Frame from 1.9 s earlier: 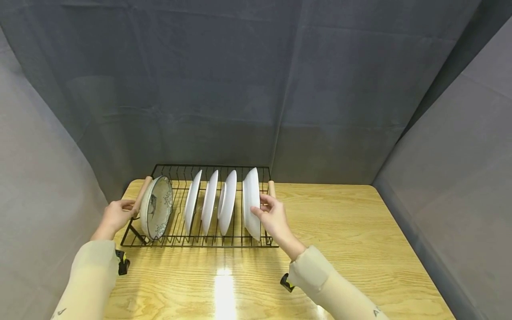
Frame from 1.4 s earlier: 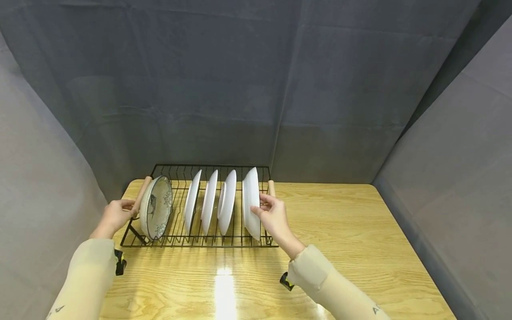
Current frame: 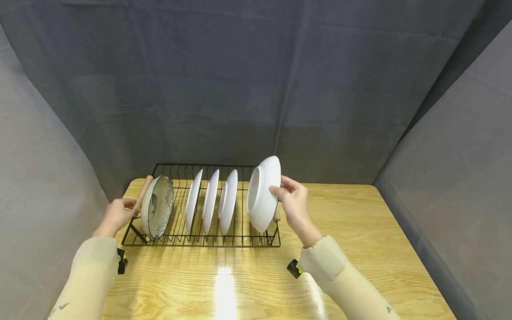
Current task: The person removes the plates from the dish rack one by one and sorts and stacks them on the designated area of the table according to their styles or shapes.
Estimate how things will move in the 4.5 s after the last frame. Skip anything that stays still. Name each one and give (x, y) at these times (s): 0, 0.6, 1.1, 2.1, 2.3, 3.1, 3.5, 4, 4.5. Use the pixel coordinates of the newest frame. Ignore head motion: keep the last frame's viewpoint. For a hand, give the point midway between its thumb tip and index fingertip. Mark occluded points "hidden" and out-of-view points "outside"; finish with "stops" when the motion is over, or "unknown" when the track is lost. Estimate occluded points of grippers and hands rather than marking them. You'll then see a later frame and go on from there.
white deep plate with black patterned rim: (264, 194) (284, 178) (318, 172) (360, 186) (360, 185) (371, 203) (369, 206) (368, 206) (365, 207)
right hand: (279, 182) (303, 166) (334, 161) (368, 183) (371, 188) (367, 207) (367, 210) (363, 209) (354, 211)

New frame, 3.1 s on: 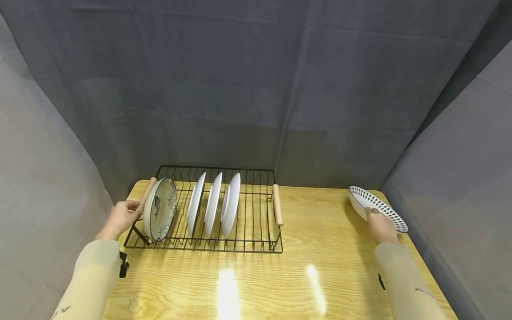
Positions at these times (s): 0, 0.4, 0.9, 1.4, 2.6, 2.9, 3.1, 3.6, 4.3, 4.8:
white deep plate with black patterned rim: (377, 209) (375, 212) (373, 212) (370, 213) (366, 216) stops
right hand: (373, 213) (372, 216) (368, 215) (359, 217) (351, 226) (350, 226) (349, 221) (330, 179) (264, 173) (244, 187)

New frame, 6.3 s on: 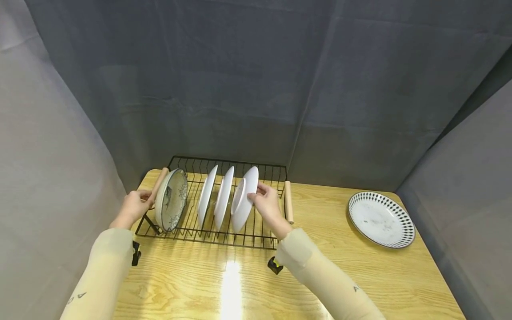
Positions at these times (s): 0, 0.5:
white plate with red characters: (245, 198) (266, 178)
right hand: (259, 188) (282, 170)

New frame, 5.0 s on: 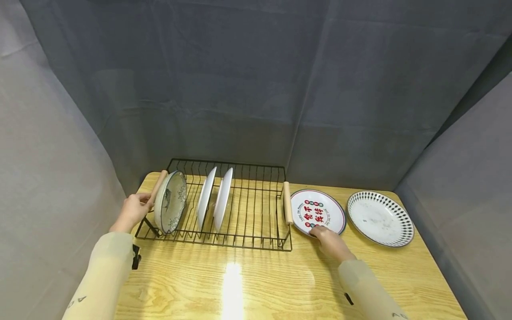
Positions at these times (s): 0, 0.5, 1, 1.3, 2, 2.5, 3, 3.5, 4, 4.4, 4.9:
right hand: (321, 234) (319, 235) (318, 235) (316, 229) (308, 177) (271, 175) (241, 185) (232, 190) (231, 193) (232, 193) (242, 186)

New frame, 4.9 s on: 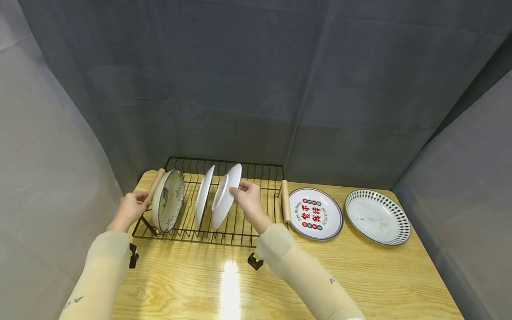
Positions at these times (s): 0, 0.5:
white plate with red characters: (226, 196) (240, 181)
right hand: (240, 184) (257, 172)

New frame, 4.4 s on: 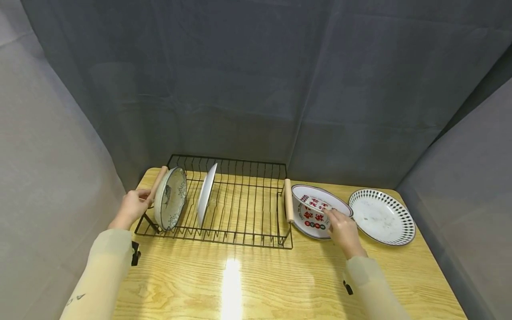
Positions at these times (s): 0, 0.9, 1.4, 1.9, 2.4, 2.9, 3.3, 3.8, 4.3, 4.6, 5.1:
white plate with red characters: (322, 202) (320, 211) stops
right hand: (334, 215) (329, 233) (323, 234) (322, 234) (324, 199) (289, 179) (256, 175) (224, 183) (214, 190) stops

